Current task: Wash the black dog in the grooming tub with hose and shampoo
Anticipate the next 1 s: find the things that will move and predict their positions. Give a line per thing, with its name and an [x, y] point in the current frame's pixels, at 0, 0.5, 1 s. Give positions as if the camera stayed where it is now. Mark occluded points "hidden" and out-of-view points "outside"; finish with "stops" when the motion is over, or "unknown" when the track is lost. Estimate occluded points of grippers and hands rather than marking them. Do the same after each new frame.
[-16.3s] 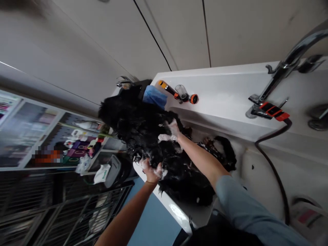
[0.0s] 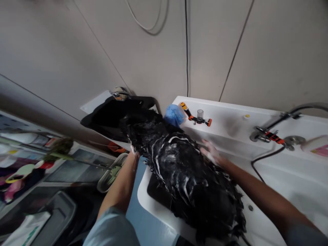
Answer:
black dog: [184, 171] [194, 172] [207, 173]

